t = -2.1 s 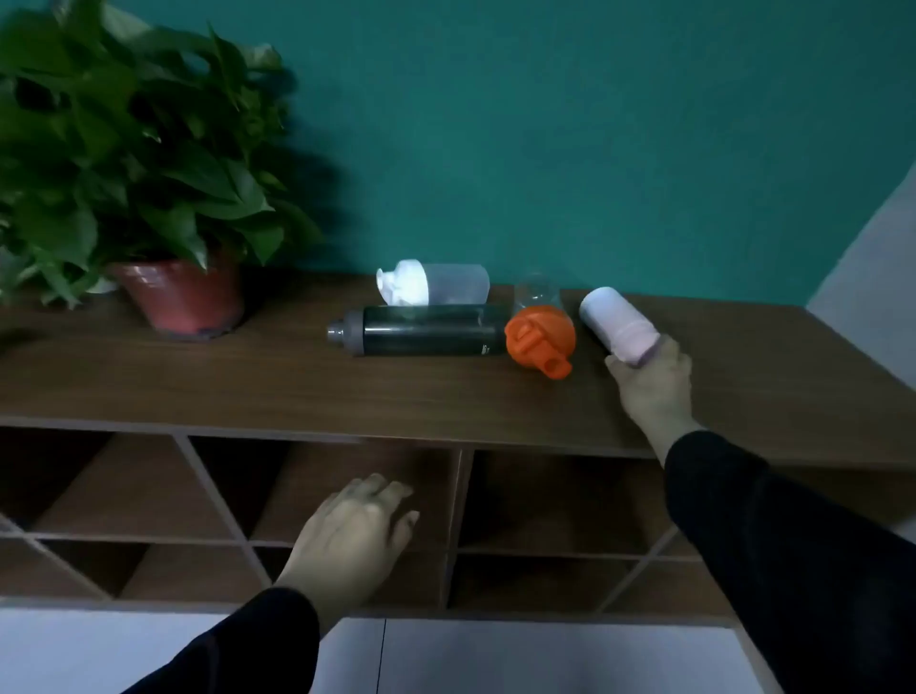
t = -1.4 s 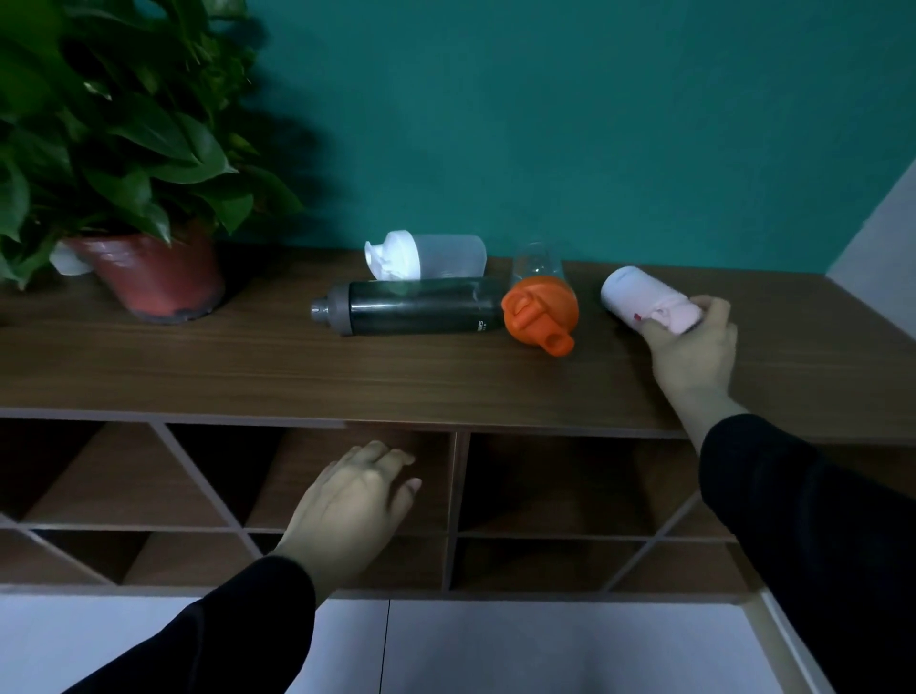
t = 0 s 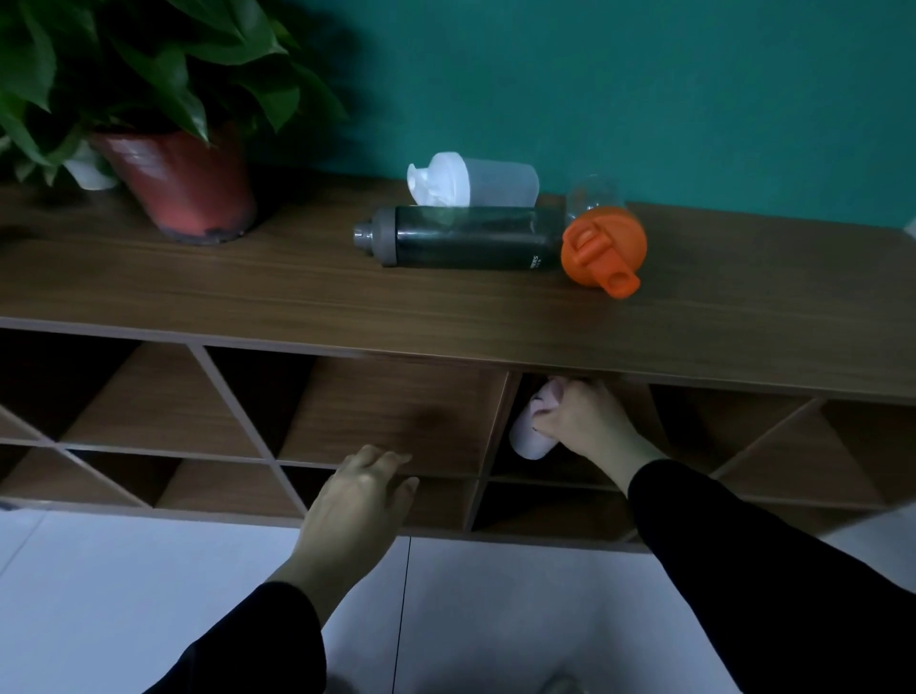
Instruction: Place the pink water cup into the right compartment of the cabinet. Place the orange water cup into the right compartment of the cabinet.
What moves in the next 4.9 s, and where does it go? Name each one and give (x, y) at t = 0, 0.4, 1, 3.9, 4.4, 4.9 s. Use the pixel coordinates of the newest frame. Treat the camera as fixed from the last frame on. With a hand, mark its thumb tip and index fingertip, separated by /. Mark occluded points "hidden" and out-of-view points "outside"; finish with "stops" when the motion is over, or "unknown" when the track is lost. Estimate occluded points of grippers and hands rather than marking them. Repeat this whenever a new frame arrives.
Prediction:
clear shaker with orange lid: (601, 236) (601, 236) (601, 236) hidden hidden (631, 426)
left hand: (411, 479)/(406, 455) (421, 468)/(419, 461) (432, 469)/(431, 443) unknown
right hand: (536, 416)/(550, 413) (533, 410)/(542, 412) (521, 412)/(537, 399) unknown

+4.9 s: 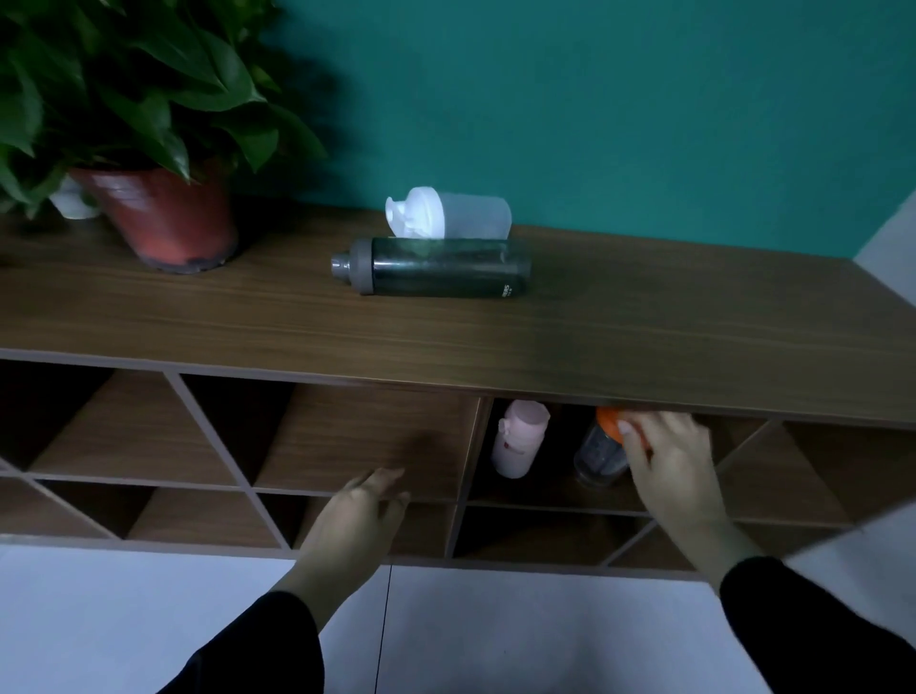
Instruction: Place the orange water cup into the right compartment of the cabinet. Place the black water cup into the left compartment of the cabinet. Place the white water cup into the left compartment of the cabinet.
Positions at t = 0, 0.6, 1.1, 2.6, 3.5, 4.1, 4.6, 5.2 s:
clear shaker with orange lid: (605, 446) (632, 440) stops
black water bottle: (434, 268) (434, 268) (411, 264) (273, 443) (290, 410) (277, 410) stops
white shaker cup: (449, 216) (449, 216) (449, 216) (449, 216) (449, 216) (449, 216) (446, 239) (434, 246)
left hand: (402, 493)/(403, 468) (405, 426)/(414, 411) (284, 459)/(282, 428) (310, 448)/(269, 419) (321, 417)/(265, 384) (284, 424)/(279, 459) (291, 410)/(298, 442) (265, 399)/(275, 423)
right hand: (632, 420)/(635, 419) (462, 320)/(462, 281) (430, 292)/(435, 236) (342, 472)/(355, 418) (330, 459)/(331, 412) (326, 443)/(328, 466) (442, 268)/(442, 179) (425, 298)/(428, 223)

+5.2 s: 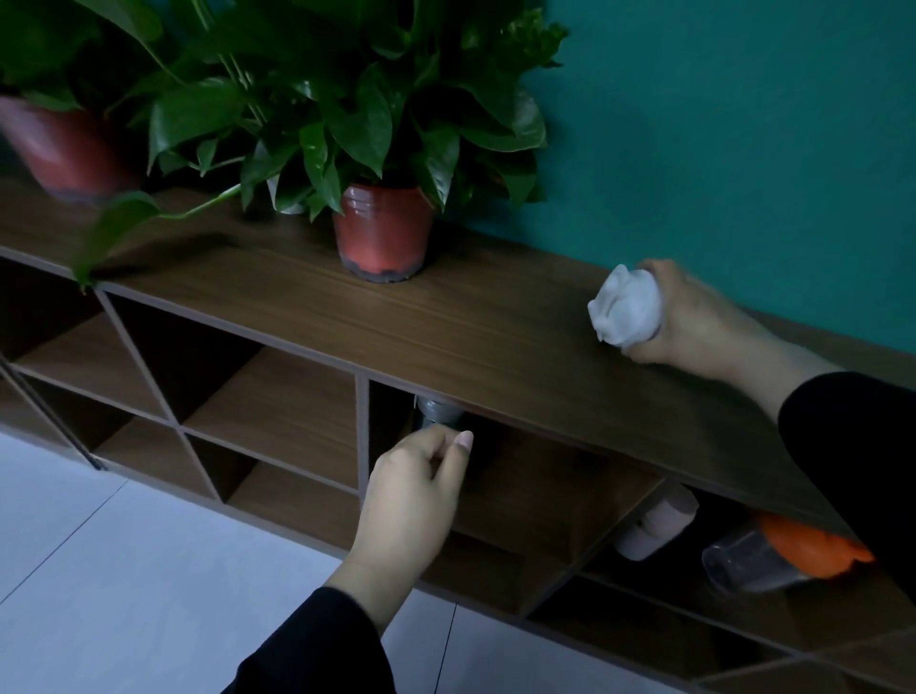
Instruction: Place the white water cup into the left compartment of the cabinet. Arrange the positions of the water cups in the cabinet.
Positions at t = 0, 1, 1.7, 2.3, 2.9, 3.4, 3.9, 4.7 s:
black water bottle: (437, 418) (437, 418) (437, 418) (437, 418) (437, 439) stops
white shaker cup: (631, 306) (537, 580) (527, 477) (533, 475) stops
left hand: (468, 433)/(476, 460) (534, 651)/(524, 519) (448, 533)/(459, 484) (443, 516)/(449, 470) (417, 468)/(395, 424) (411, 459)/(393, 416) (424, 469)/(405, 423) (539, 492)/(510, 460)
right hand: (618, 360)/(633, 283) (509, 629)/(552, 511) (492, 489)/(550, 444) (503, 501)/(575, 470) (438, 494)/(455, 453) (441, 479)/(462, 442) (432, 485)/(452, 444) (540, 490)/(542, 473)

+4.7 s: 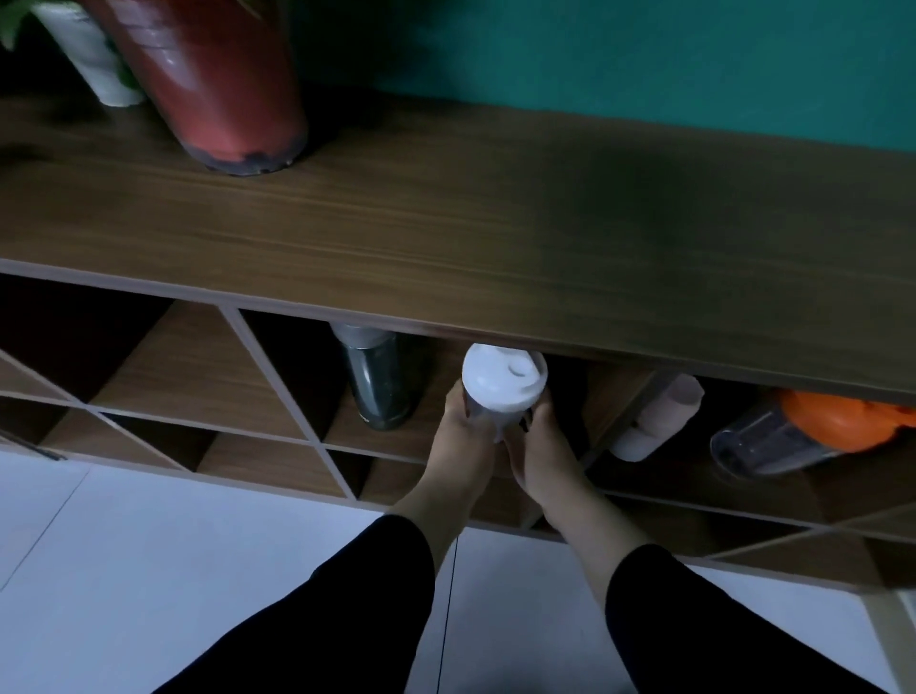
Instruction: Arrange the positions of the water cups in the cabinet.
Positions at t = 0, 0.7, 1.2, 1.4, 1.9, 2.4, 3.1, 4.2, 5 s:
clear shaker with orange lid: (801, 432) (801, 432) (801, 432) (801, 432) (801, 432) (801, 432) (801, 432) (801, 432) (773, 431)
left hand: (509, 411)/(474, 379) (476, 422)/(469, 382) (553, 503)/(547, 534) (652, 512)/(644, 467) (656, 461)/(632, 409) (639, 466)/(628, 429) (640, 469)/(627, 424) (736, 508)/(711, 454) (782, 480)/(758, 421)
right hand: (514, 407)/(516, 388) (493, 430)/(509, 392) (570, 550)/(577, 573) (680, 483)/(665, 479) (658, 444)/(668, 404) (668, 438)/(662, 405) (647, 447)/(643, 407) (838, 484)/(832, 457) (816, 480)/(798, 446)

